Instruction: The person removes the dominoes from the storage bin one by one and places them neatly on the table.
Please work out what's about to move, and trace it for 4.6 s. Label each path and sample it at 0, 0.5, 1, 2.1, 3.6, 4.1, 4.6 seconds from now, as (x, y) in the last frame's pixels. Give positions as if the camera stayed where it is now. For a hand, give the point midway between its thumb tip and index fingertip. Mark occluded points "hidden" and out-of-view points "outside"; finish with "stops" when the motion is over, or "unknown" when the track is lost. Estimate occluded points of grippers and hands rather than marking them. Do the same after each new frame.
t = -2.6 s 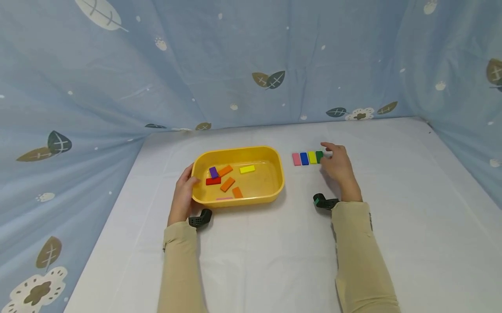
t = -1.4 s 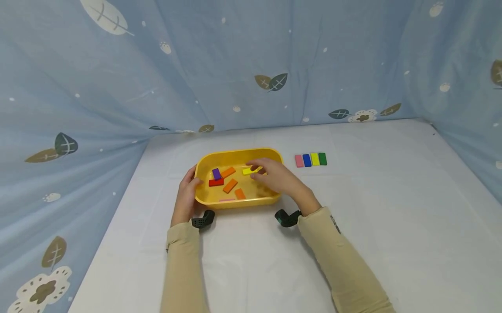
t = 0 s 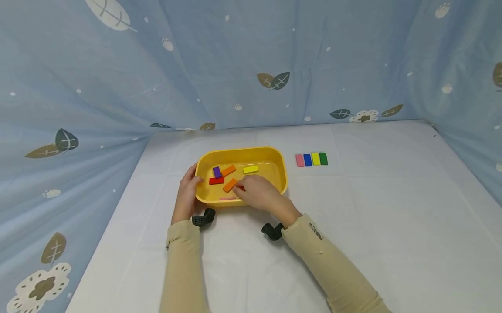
orange domino: hidden hidden (237, 191) (267, 169) (334, 159) stops
right hand: (234, 195) (232, 193) (230, 192) (262, 166) (337, 154) (333, 159) (332, 159)

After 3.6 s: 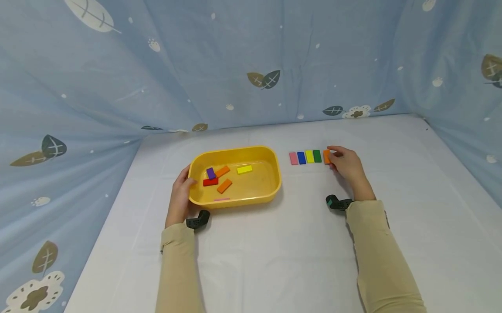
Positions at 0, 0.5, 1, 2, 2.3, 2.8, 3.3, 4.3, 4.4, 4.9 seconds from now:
right hand: (329, 151) (326, 157) (325, 156) (325, 156) (325, 156) (324, 156) (324, 156) (293, 143) (285, 146) (249, 165)

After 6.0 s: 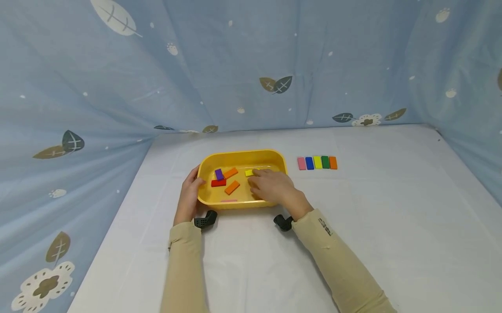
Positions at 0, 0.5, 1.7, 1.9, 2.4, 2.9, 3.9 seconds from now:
yellow domino: (250, 172) (253, 175) hidden hidden hidden (256, 184) (288, 168)
right hand: (248, 187) (248, 188) (253, 195) (253, 196) (251, 196) (251, 181) (282, 162)

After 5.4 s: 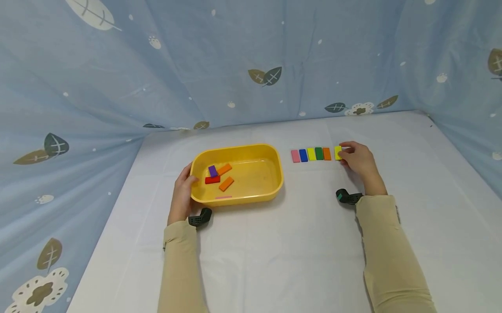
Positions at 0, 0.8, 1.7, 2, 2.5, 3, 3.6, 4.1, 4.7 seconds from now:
right hand: (341, 149) (339, 152) (337, 151) (340, 147) (333, 130) (297, 135) (246, 178) (235, 188) (215, 189)

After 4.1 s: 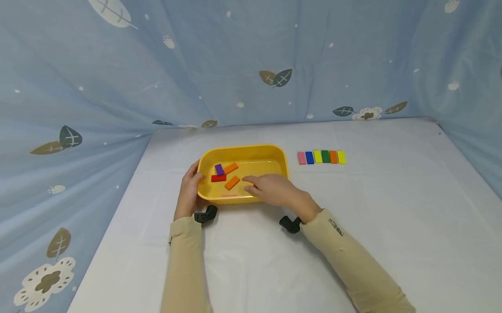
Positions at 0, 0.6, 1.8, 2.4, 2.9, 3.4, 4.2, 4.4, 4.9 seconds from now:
orange domino: (232, 183) (231, 183) hidden hidden (228, 192) (232, 182) (268, 164) (280, 155) (304, 148)
right hand: (242, 186) (223, 187) (229, 198) (225, 198) (223, 194) (228, 185) (266, 162) (278, 152) (303, 141)

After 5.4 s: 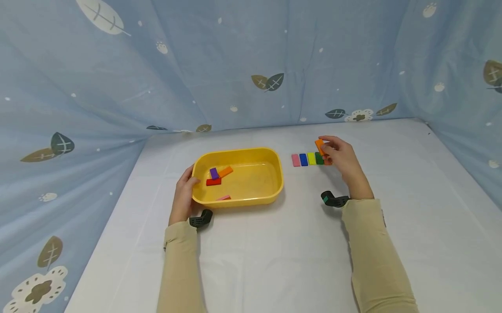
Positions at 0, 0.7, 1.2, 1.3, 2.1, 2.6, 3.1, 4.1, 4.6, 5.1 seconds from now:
orange domino: (321, 147) (337, 153) (343, 157) stops
right hand: (322, 141) (341, 146) (348, 151) (348, 151) (346, 155) (345, 155) (345, 155) (340, 140) (305, 136) (271, 150)

